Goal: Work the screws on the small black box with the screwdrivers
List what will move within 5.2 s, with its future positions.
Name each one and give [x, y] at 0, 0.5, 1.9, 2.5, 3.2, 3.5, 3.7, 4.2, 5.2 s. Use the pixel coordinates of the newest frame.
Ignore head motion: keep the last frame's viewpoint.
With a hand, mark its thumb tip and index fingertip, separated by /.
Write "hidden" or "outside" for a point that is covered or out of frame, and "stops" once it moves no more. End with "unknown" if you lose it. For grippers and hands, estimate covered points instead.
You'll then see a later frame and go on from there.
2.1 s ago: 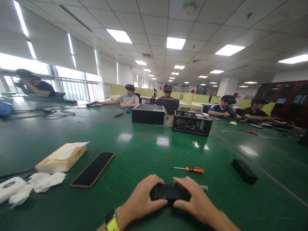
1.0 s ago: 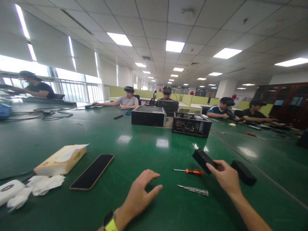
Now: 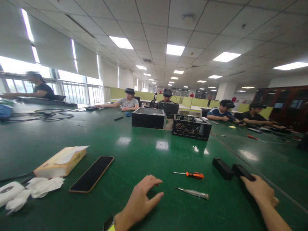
small black box: [244, 174] [181, 182] [165, 203] stops
orange and black screwdriver: [190, 175] hidden [196, 182] [196, 182] [185, 175] [182, 175] stops
left hand: [161, 193]/[163, 185] [163, 196]/[163, 176] [169, 212]/[165, 194] [169, 214]/[166, 191] stops
right hand: [243, 175]/[250, 175] [187, 189]/[185, 175] [205, 174]/[203, 180] [205, 179]/[202, 178] [188, 170]/[180, 160] [187, 169]/[182, 159] [187, 169]/[182, 158] [187, 169]/[182, 159] [190, 172]/[183, 163]

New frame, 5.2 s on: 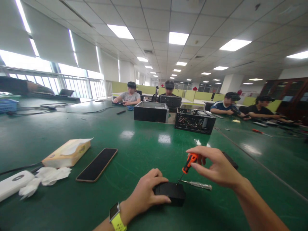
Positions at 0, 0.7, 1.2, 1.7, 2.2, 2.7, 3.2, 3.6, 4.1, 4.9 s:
orange and black screwdriver: [186, 169] [186, 168] [186, 168] [186, 169] [186, 169] [186, 168] [190, 169] [183, 175] [181, 177] [179, 182]
right hand: [194, 164]/[186, 155] [193, 162]/[187, 153] [192, 160]/[186, 154] [194, 159]/[190, 152] [194, 159]/[188, 152] [193, 160]/[188, 153] [195, 161]/[193, 155] [190, 163]/[189, 159] [187, 167]/[185, 160] [186, 177]/[183, 167]

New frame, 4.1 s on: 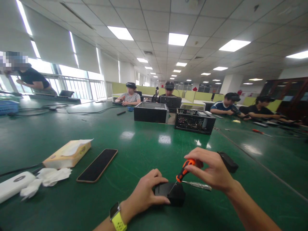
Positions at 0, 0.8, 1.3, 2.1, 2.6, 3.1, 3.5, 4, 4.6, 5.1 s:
orange and black screwdriver: [180, 177] [178, 183] [182, 183] [187, 169] stops
clear tester screwdriver: [196, 185] [196, 185] [196, 185] [196, 185] [197, 188] [200, 192] [201, 191] [198, 196] [196, 195] [194, 194]
left hand: [171, 206]/[169, 183] [170, 203]/[169, 183] [171, 203]/[169, 184] [170, 203]/[168, 184] [170, 200]/[169, 184] [170, 201]/[169, 184] [170, 200]/[169, 185] stops
right hand: [187, 167]/[185, 160] [185, 177]/[182, 168] [187, 178]/[183, 168] [196, 170]/[197, 171] [200, 190]/[200, 189] [207, 194]/[206, 193] [207, 192]/[206, 191] [200, 198]/[198, 195] [194, 190]/[193, 193] [190, 191]/[188, 192]

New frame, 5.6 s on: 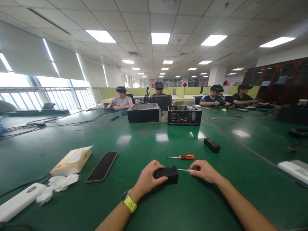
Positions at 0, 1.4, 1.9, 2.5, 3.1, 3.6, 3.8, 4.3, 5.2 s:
small black box: [212, 145] [212, 145] [212, 145] [212, 145] [212, 145] [212, 145] [213, 145] [203, 141] [169, 173]
small black box: [167, 175] [174, 172] [228, 143] [224, 148] [223, 148] stops
left hand: [167, 179]/[165, 170] [160, 165]/[161, 165] [163, 171]/[163, 168] [164, 173]/[165, 172] [165, 175]/[165, 175] [164, 175]/[165, 175] [164, 175]/[165, 175] [164, 172]/[165, 171] [165, 176]/[164, 168]
right hand: [190, 172]/[190, 172] [178, 176]/[177, 168] [230, 143]/[237, 144] [224, 148]/[231, 148] [224, 147]/[230, 147] [217, 145]/[220, 143] [213, 146]/[217, 144] [208, 143]/[212, 144] [189, 170]/[188, 171]

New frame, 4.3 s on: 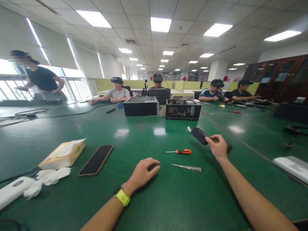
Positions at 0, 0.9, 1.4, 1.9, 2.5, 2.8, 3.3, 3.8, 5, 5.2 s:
small black box: [201, 135] [165, 168] stops
orange and black screwdriver: [179, 151] [179, 151] [179, 152] [182, 144] [185, 150] [185, 149] [172, 148] [174, 148] [170, 154] [169, 154]
clear tester screwdriver: [187, 167] [185, 163] [180, 163] stops
right hand: [206, 137]/[210, 139] [185, 164]/[185, 165] [182, 153]/[181, 150] [189, 144]/[187, 141] [193, 144]/[193, 139] [193, 145]/[192, 137] [172, 141]/[169, 136] [177, 143]/[179, 142] [171, 144]/[183, 146] [170, 144]/[183, 146]

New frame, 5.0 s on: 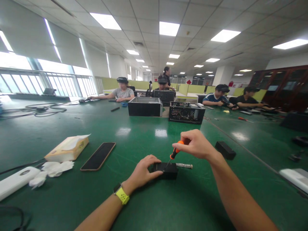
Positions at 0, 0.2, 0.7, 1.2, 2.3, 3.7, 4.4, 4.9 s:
right hand: [173, 146]/[186, 149] [173, 145]/[186, 149] [173, 145]/[186, 149] [172, 146]/[184, 149] [174, 150]/[183, 150] [175, 149]/[188, 151] [176, 151]/[175, 148] [175, 151]/[172, 148]

